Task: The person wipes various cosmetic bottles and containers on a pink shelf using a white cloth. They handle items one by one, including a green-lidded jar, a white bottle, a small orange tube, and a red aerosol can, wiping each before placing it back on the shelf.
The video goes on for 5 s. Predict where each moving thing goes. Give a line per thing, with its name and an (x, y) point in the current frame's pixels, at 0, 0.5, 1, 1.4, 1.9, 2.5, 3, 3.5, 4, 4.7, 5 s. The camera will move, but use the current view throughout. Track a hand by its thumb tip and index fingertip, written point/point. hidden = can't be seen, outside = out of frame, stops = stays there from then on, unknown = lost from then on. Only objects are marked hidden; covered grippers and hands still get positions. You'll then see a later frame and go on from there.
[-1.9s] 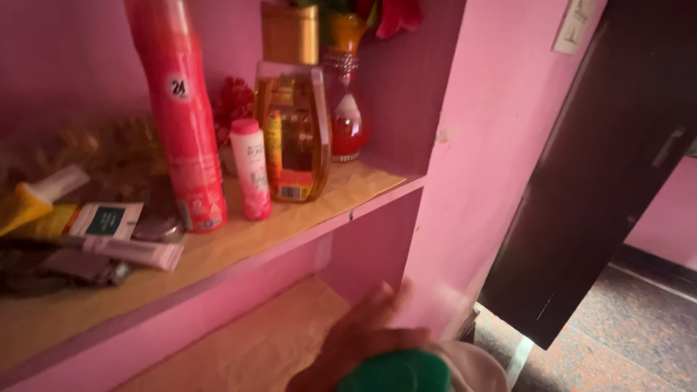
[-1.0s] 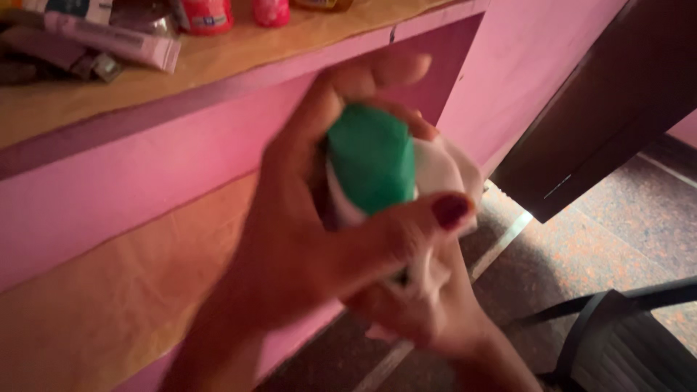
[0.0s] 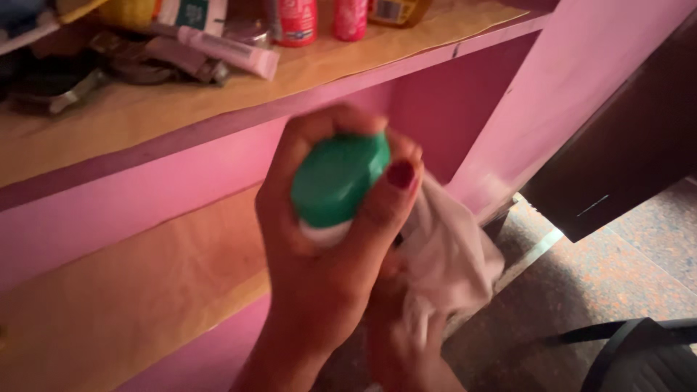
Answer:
white jar with green lid: (338, 201) (324, 232) (143, 303) outside outside outside outside outside outside stops
white cloth: (452, 256) (444, 232) (287, 266) (160, 285) (42, 308) (75, 293) (64, 274) (55, 276) (48, 277) outside outside
left hand: (400, 181)/(381, 138) (332, 257)/(341, 159) (179, 330)/(130, 212) outside outside outside (7, 341)/outside (1, 350)/outside outside unknown
right hand: (393, 263)/(381, 259) (360, 278)/(348, 268) (210, 322)/(226, 268) (73, 366)/(91, 313) outside/(24, 347) (54, 338)/(92, 310) (40, 317)/(85, 298) (28, 321)/(69, 303) (14, 313)/(45, 311) outside unknown

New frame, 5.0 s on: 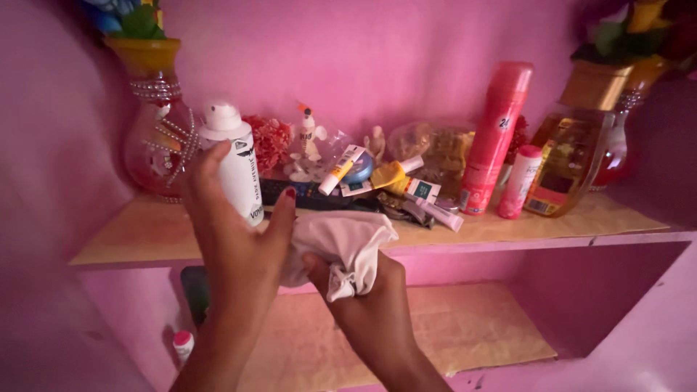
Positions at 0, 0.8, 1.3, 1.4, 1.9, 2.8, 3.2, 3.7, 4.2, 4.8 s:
white cloth: (343, 246) (322, 145) (333, 162) (341, 179) (378, 285) (391, 297) (418, 315) (420, 383) outside outside
white spray bottle: (235, 169) (233, 148) (270, 186) (281, 211) (329, 340) (353, 362) (386, 370) (362, 356) (408, 382) (451, 373)
left hand: (285, 197)/(222, 145) (263, 163)/(206, 123) (302, 192)/(250, 153) (314, 228)/(265, 182) (365, 371)/(329, 292) (401, 383)/(373, 309) outside/(384, 329) outside/(372, 330) outside/(424, 339) outside/(440, 335)
right hand: (308, 264)/(315, 247) (296, 160)/(307, 158) (285, 176)/(279, 175) (283, 200)/(281, 179) (315, 341)/(329, 274) (401, 313)/(406, 264) (370, 370)/(381, 328) outside outside (454, 386)/(410, 374)

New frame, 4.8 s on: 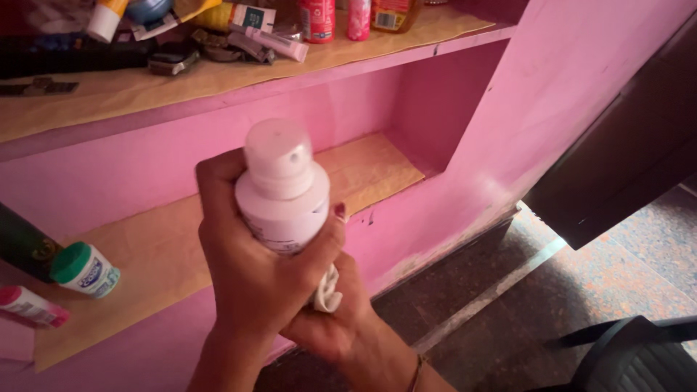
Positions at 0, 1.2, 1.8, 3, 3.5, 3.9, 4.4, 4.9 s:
white cloth: (327, 291) (313, 157) (309, 184) (244, 210) (240, 196) (312, 195) (329, 309) (310, 324)
white spray bottle: (283, 207) (260, 218) (240, 199) hidden hidden (259, 214) (258, 210) (270, 214)
left hand: (331, 213)/(257, 168) (270, 216)/(257, 188) (248, 205)/(250, 187) (314, 246)/(291, 227) (292, 232)/(257, 205) (303, 229)/(262, 184) (310, 226)/(240, 154) (321, 226)/(263, 184)
right hand: (310, 226)/(262, 230) (325, 208)/(276, 191) (294, 259)/(270, 213) (242, 243)/(241, 210) (262, 257)/(243, 221) (293, 215)/(276, 179) (283, 186)/(254, 179) (274, 220)/(235, 223)

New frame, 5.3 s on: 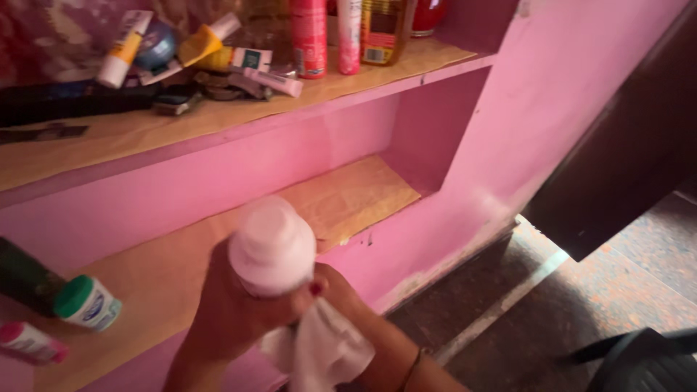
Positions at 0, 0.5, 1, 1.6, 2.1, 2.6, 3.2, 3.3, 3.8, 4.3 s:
white cloth: (321, 346) (344, 226) (269, 302) (327, 267) (287, 357) (290, 301) (276, 302) (261, 301) (242, 284) (197, 249)
white spray bottle: (272, 253) (305, 208) (244, 202) (257, 237) (177, 298) (111, 344) (174, 331) (192, 318) (173, 382) (93, 333)
left hand: (303, 268)/(292, 232) (282, 225)/(290, 200) (192, 223)/(247, 201) (267, 248)/(258, 215) (296, 252)/(241, 206) (256, 248)/(175, 222) (233, 273)/(227, 232) (228, 281)/(244, 244) (276, 380)/(241, 270) (224, 338)/(175, 268)
right hand: (312, 256)/(275, 257) (332, 264)/(305, 209) (272, 335)/(246, 286) (260, 310)/(270, 242) (285, 265)/(254, 260) (254, 340)/(250, 291) (236, 334)/(253, 253) (238, 338)/(261, 250) (233, 295)/(218, 271) (187, 255)/(175, 244)

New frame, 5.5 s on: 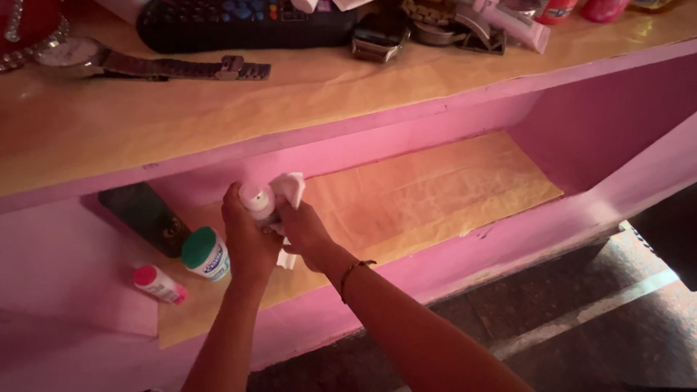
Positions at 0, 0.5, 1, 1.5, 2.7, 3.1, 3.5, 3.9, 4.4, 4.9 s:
white cloth: (289, 196) (313, 209) (370, 178) (379, 190) (472, 149) (500, 127) (492, 220) (484, 222) (515, 212) (543, 225)
white spray bottle: (260, 207) (293, 231) stops
small orange and white tube: (307, 4) (307, 4) (307, 4) (307, 4) outside outside hidden hidden hidden (461, 242)
left hand: (283, 219)/(238, 183) (298, 251)/(240, 206) (368, 226)/(343, 197) outside outside outside (459, 260)/(471, 239) (447, 265)/(473, 271) (454, 253)/(479, 262) (451, 245)/(453, 245)
right hand: (279, 195)/(273, 210) (312, 197)/(301, 212) (375, 171)/(347, 181) (415, 150)/(375, 156) (558, 94)/(468, 103) (556, 133)/(476, 124) (516, 282)/(462, 241) (499, 272)/(470, 251) (533, 268)/(492, 241) (536, 193)/(504, 202)

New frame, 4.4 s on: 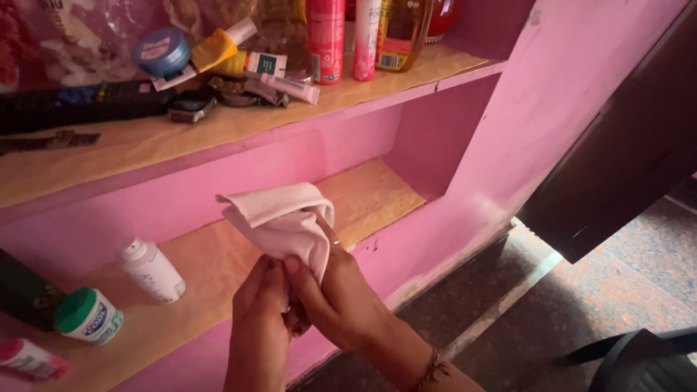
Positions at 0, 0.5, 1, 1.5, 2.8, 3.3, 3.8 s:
white cloth: (283, 221) (325, 227) (331, 223) (302, 265) (293, 247) (311, 276) (325, 307)
small orange and white tube: hidden (293, 255) (295, 243) (257, 231) hidden (281, 258) (245, 277)
left hand: (275, 262)/(301, 266) (284, 258)/(292, 259) (282, 253)/(277, 229) (253, 232)/(268, 209) (244, 235)/(281, 205) (259, 244)/(260, 222) (205, 259)/(214, 239)
right hand: (292, 255)/(281, 245) (308, 206)/(298, 217) (307, 242)/(294, 244) (297, 306)/(282, 284) (288, 297)/(275, 283) (303, 254)/(282, 252) (331, 280)/(321, 269)

